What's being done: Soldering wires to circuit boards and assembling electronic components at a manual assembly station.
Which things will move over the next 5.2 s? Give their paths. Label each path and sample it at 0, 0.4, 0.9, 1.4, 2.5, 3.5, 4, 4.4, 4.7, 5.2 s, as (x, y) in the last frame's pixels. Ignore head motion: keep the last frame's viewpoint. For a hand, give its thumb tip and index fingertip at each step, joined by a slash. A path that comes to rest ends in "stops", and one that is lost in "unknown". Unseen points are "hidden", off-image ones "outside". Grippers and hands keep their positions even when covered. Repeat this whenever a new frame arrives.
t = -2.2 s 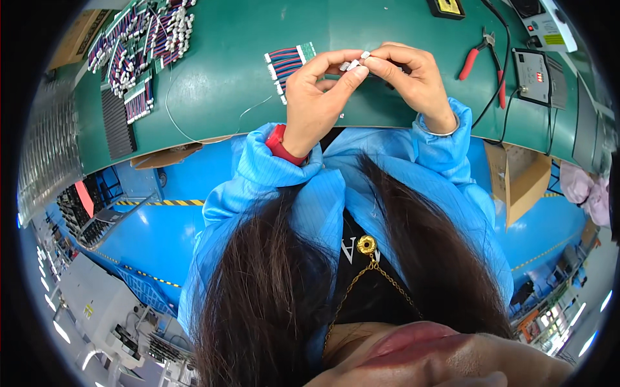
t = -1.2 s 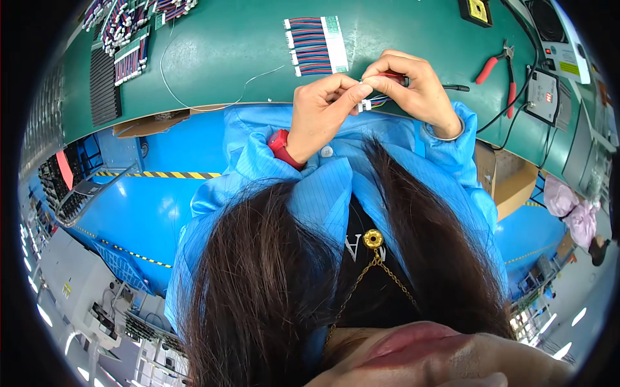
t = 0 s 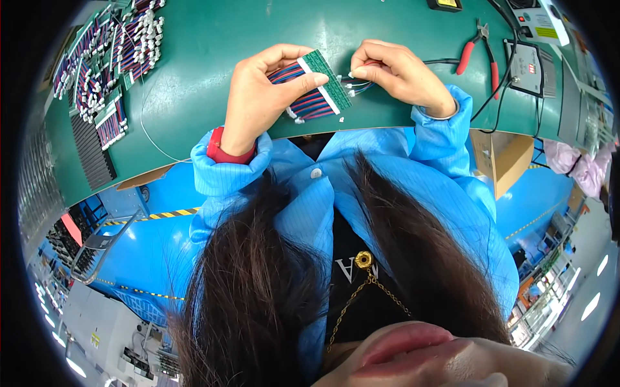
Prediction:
green circuit board panel with ribbon wires: (310, 87) (331, 100) (336, 108) (338, 108) (344, 90) (339, 94) (325, 107) (275, 46) (245, 56) (236, 65)
black cable harness with white connectors: (376, 81) (365, 75) (368, 86) (366, 85) (375, 81) (377, 78) (379, 73) (342, 38) (320, 32) (320, 32)
left hand: (321, 81)/(312, 58) (343, 89)/(337, 66) (349, 91)/(339, 68) (352, 93)/(340, 68) (354, 97)/(349, 73) (349, 97)/(342, 79) (342, 89)/(335, 72) (257, 49)/(281, 36) (251, 48)/(254, 37) (237, 55)/(240, 47)
right hand: (356, 68)/(357, 65) (352, 65)/(348, 65) (359, 63)/(351, 66) (361, 68)/(356, 69) (360, 74)/(362, 69) (355, 77)/(355, 74) (348, 65)/(346, 64) (309, 9)/(306, 14) outside outside

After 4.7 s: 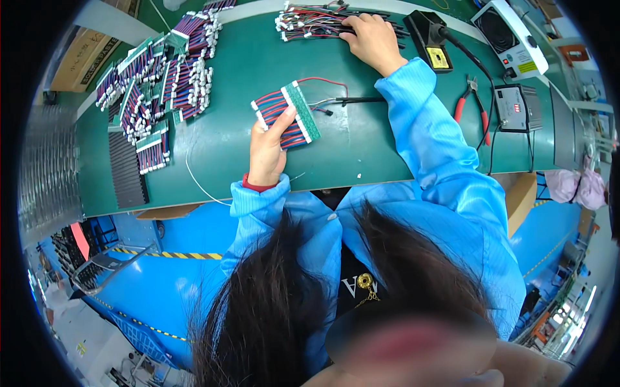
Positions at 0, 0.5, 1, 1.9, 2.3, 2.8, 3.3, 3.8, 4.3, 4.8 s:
green circuit board panel with ribbon wires: (287, 117) (275, 122) (290, 120) (277, 118) (289, 128) (296, 134) (293, 126) (296, 128) (305, 140) (317, 148)
black cable harness with white connectors: (344, 100) (344, 100) (345, 103) (328, 96) (364, 104) (368, 105) (341, 105) (346, 111) (348, 116) (365, 118)
black cable harness with white connectors: hidden hidden (341, 8) (383, 131) (369, 138) (364, 142) (364, 150) (366, 137) (357, 142) (362, 141)
left hand: (291, 111)/(293, 101) (277, 114)/(279, 107) (290, 117)/(287, 105) (275, 108)/(275, 98) (283, 107)/(284, 99) (285, 107)/(284, 98) (292, 111)/(291, 101) (301, 121)/(301, 110) (318, 137)/(318, 126) (329, 145)/(328, 133)
right hand: (342, 27)/(346, 23) (335, 23)/(334, 18) (349, 12)/(350, 7) (403, 133)/(401, 125) (358, 140)/(355, 133) (343, 154)/(341, 144) (349, 158)/(350, 154) (346, 125)/(345, 123) (342, 135)/(343, 128) (350, 131)/(347, 126)

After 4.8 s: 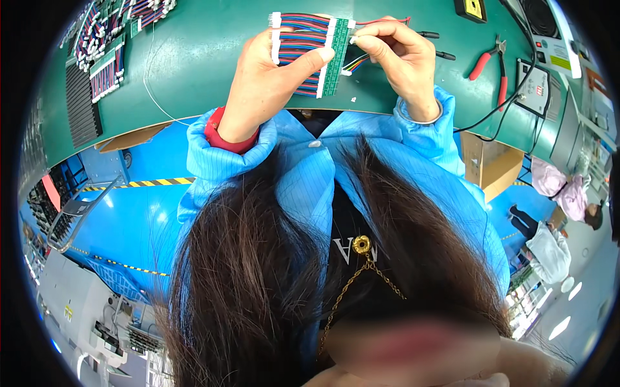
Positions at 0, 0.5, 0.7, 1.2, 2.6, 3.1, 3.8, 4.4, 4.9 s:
green circuit board panel with ribbon wires: (310, 55) (320, 57) (325, 56) (332, 53) (338, 56) stops
left hand: (327, 53)/(328, 40) (335, 57)/(336, 45) (338, 62)/(339, 41) (345, 61)/(330, 11) (350, 69)/(347, 20) (349, 68)/(352, 21) (347, 67)/(355, 26) (348, 75)/(348, 53) (350, 69)/(351, 39)
right hand: (357, 42)/(354, 36) (365, 42)/(362, 34) (368, 43)/(366, 35) (375, 44)/(375, 37) (378, 48)/(385, 43) (381, 47)/(387, 42) (378, 48)/(382, 44) (376, 48)/(378, 43) (375, 47)/(375, 43)

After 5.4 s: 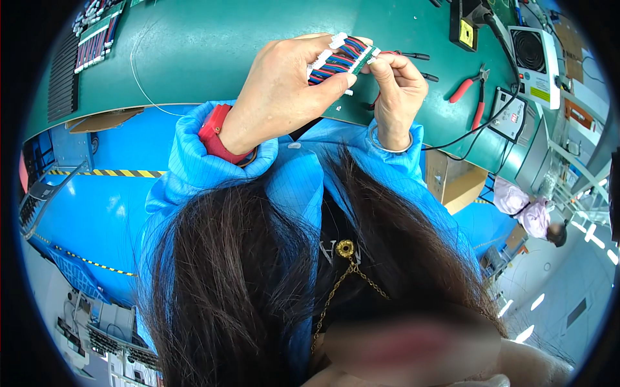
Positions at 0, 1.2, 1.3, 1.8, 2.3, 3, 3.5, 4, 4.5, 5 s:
green circuit board panel with ribbon wires: (341, 63) (336, 65) (336, 66) (329, 70) (306, 48) (330, 64) (339, 67) (345, 68) (354, 70) (354, 71)
black cable harness with white connectors: (403, 54) (403, 54) (403, 54) (396, 55) (368, 48) (384, 58) (384, 60) (390, 62) stops
black cable harness with white connectors: (372, 74) (368, 78) (368, 78) (365, 77) (364, 85) (365, 98) stops
left hand: (347, 79)/(353, 54) (348, 82)/(356, 55) (345, 82)/(357, 56) (340, 81)/(348, 58) (315, 44)/(319, 29) (349, 46)/(350, 30) (356, 51)/(358, 39) (359, 53)/(359, 37) (364, 57)/(364, 42) (368, 58)/(365, 42)
right hand: (373, 60)/(373, 58) (372, 64)/(367, 62) (370, 65)/(367, 63) (365, 66)/(361, 65) (359, 81)/(359, 72) (365, 88)/(355, 88) (367, 89)/(360, 89) (373, 93)/(367, 90) (376, 94)/(371, 90) (378, 94)/(372, 90)

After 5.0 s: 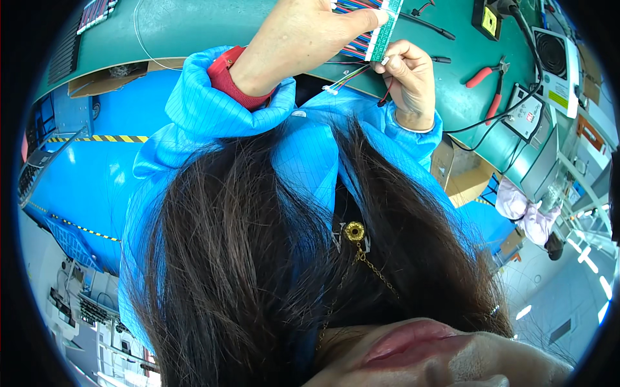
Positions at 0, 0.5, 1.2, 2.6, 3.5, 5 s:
green circuit board panel with ribbon wires: (366, 27) (369, 27) (368, 25) (358, 15) (373, 15) outside
black cable harness with white connectors: (407, 17) (407, 17) (407, 17) (407, 17) (407, 17) outside
black cable harness with white connectors: (375, 64) (374, 65) (376, 66) (374, 65) (372, 69) (362, 52)
left hand: (382, 14)/(380, 0) (383, 19)/(382, 6) (384, 18)/(383, 4) (371, 40)/(377, 26) (375, 42)/(374, 34) (328, 20)/(331, 11)
right hand: (391, 60)/(385, 56) (387, 60)/(383, 56) (381, 58)/(374, 54) (383, 55)/(377, 51) (381, 58)/(375, 56) (340, 38)/(338, 39)

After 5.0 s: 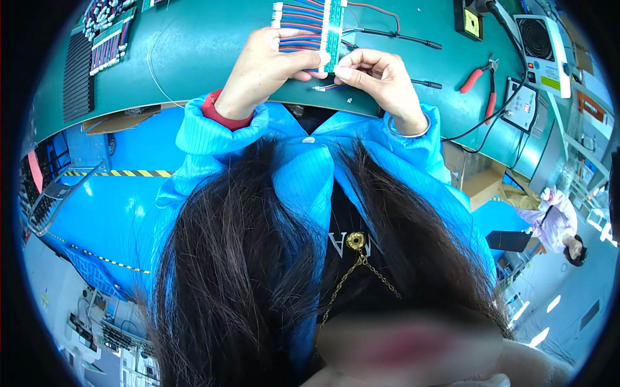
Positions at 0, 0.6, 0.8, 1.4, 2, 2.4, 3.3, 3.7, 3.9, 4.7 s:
green circuit board panel with ribbon wires: (310, 34) (265, 20) (260, 20) (264, 26) (261, 37) (272, 67) (270, 52) (270, 41) (278, 39) (304, 44)
black cable harness with white connectors: (368, 31) (344, 14) (337, 13) (345, 17) (346, 20) (346, 47) (333, 38) (329, 28) (335, 18) (350, 20)
black cable harness with white connectors: (358, 81) (352, 66) (346, 62) (355, 66) (351, 69) (337, 91) (336, 92) (353, 71) (358, 68) (351, 72)
black cable harness with white connectors: hidden hidden hidden hidden outside outside outside (484, 53) (408, 68) (364, 67)
left hand: (325, 57)/(326, 48) (288, 42)/(288, 32) (279, 32)/(279, 27) (277, 32)/(281, 29) (279, 35)/(280, 27) (287, 65)/(288, 55) (287, 46)/(287, 37) (283, 32)/(285, 20) (285, 27)/(292, 16) (314, 17)/(316, 7)
right hand: (338, 72)/(336, 72) (357, 26)/(360, 17) outside outside unknown

